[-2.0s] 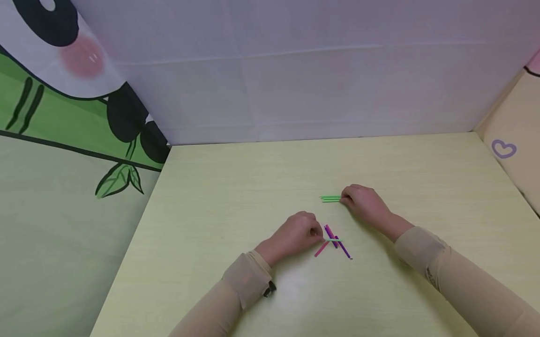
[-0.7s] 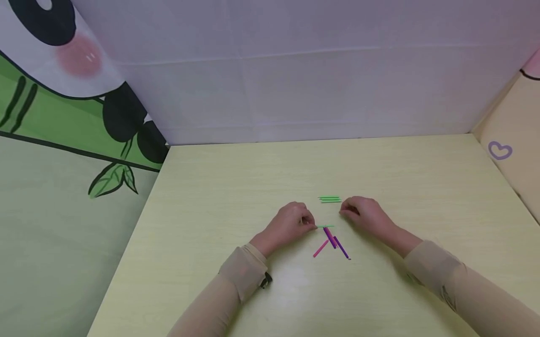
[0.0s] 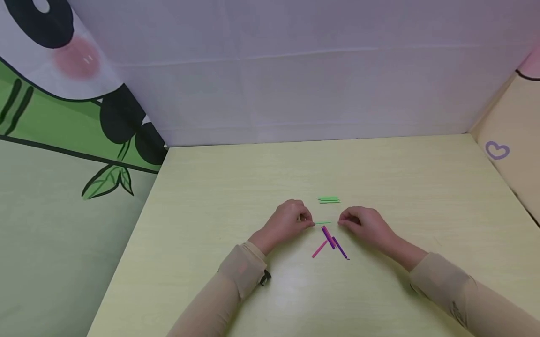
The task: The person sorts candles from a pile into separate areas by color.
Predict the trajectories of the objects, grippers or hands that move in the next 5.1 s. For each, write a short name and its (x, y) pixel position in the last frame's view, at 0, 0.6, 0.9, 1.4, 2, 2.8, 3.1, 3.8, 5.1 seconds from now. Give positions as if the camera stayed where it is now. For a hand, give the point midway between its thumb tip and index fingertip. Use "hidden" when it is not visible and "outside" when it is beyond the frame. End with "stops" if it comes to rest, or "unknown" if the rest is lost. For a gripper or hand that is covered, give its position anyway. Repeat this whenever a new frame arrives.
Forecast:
green candle: (322, 223) (317, 230) (312, 232) (313, 225) (321, 213) (322, 207) (320, 209) (320, 207) (324, 202)
left hand: (304, 224) (298, 230) (293, 231) (294, 225) (302, 212) (303, 207) (302, 209) (302, 206) (307, 200)
right hand: (332, 223) (328, 249) (322, 261) (322, 265) (326, 261) (324, 265) (322, 271) (322, 273) (329, 265)

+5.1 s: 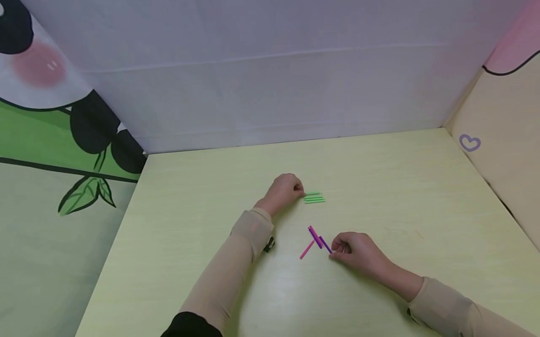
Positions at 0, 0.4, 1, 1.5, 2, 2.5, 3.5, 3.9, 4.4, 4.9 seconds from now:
purple candle: (327, 245) (326, 247) (324, 251) (324, 250) (328, 242) (328, 242) (322, 255) (323, 254) (327, 251) (332, 245)
left hand: (296, 194) (296, 195) (294, 198) (294, 197) (296, 193) (296, 195) (293, 209) (293, 212) (294, 216) (295, 220)
right hand: (323, 253) (324, 255) (320, 260) (321, 259) (325, 251) (328, 251) (323, 264) (324, 262) (326, 258) (332, 253)

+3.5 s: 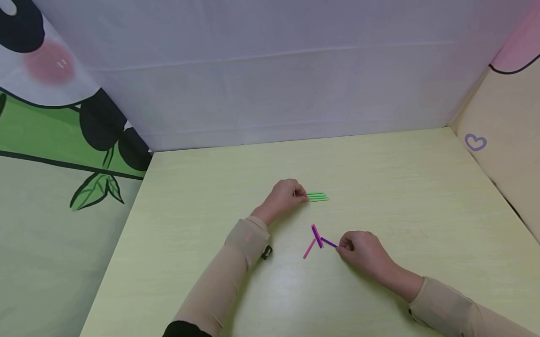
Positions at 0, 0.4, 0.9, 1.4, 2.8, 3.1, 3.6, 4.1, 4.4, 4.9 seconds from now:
purple candle: (330, 242) (331, 241) (334, 238) (339, 232) (351, 220) (353, 217) (355, 212) (357, 207) stops
left hand: (299, 199) (300, 202) (301, 206) (302, 210) (304, 220) (304, 221) (303, 221) (303, 222) (304, 221) (307, 225)
right hand: (331, 250) (332, 248) (335, 244) (340, 239) (351, 224) (353, 221) (356, 217) (358, 211) stops

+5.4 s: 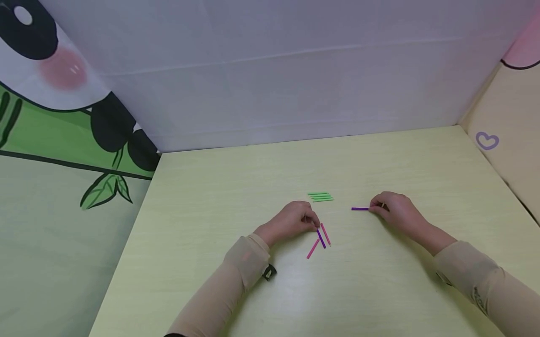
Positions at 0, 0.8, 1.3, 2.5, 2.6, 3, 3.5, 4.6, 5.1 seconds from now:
purple candle: (321, 238) (322, 238) (325, 235) (331, 230) (332, 229) (337, 227) (345, 222) (356, 218) (361, 216)
left hand: (310, 228) (309, 230) (308, 230) (314, 224) (314, 224) (318, 221) (327, 217) (336, 214) (340, 213)

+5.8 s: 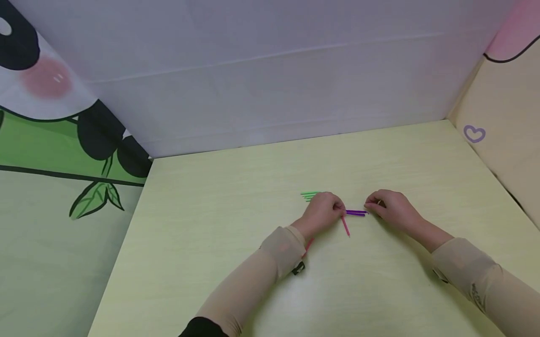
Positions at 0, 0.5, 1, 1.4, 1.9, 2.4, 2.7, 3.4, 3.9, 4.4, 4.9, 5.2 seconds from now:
left hand: (337, 213) (339, 213) (340, 213) (339, 213) (333, 211) (328, 212) (326, 212) (323, 213) stops
right hand: (358, 207) (358, 206) (357, 206) (358, 207) (356, 208) (353, 211) (351, 215) (342, 227) (340, 232) (339, 236) (339, 237) unknown

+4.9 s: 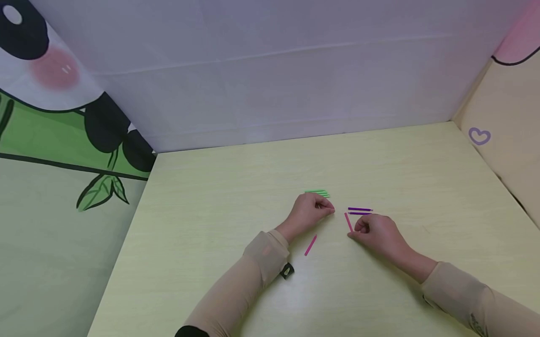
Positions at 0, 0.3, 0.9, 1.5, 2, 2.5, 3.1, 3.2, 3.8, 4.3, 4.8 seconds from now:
pink candle: (348, 223) (348, 223) (346, 223) (345, 224) (343, 226) (342, 227) (335, 235) (334, 238) (331, 245) (328, 254) (327, 258)
left hand: (325, 210) (326, 210) (324, 213) (322, 215) (318, 217) (314, 219) (310, 220) (310, 220) (308, 223) (308, 225) (306, 230)

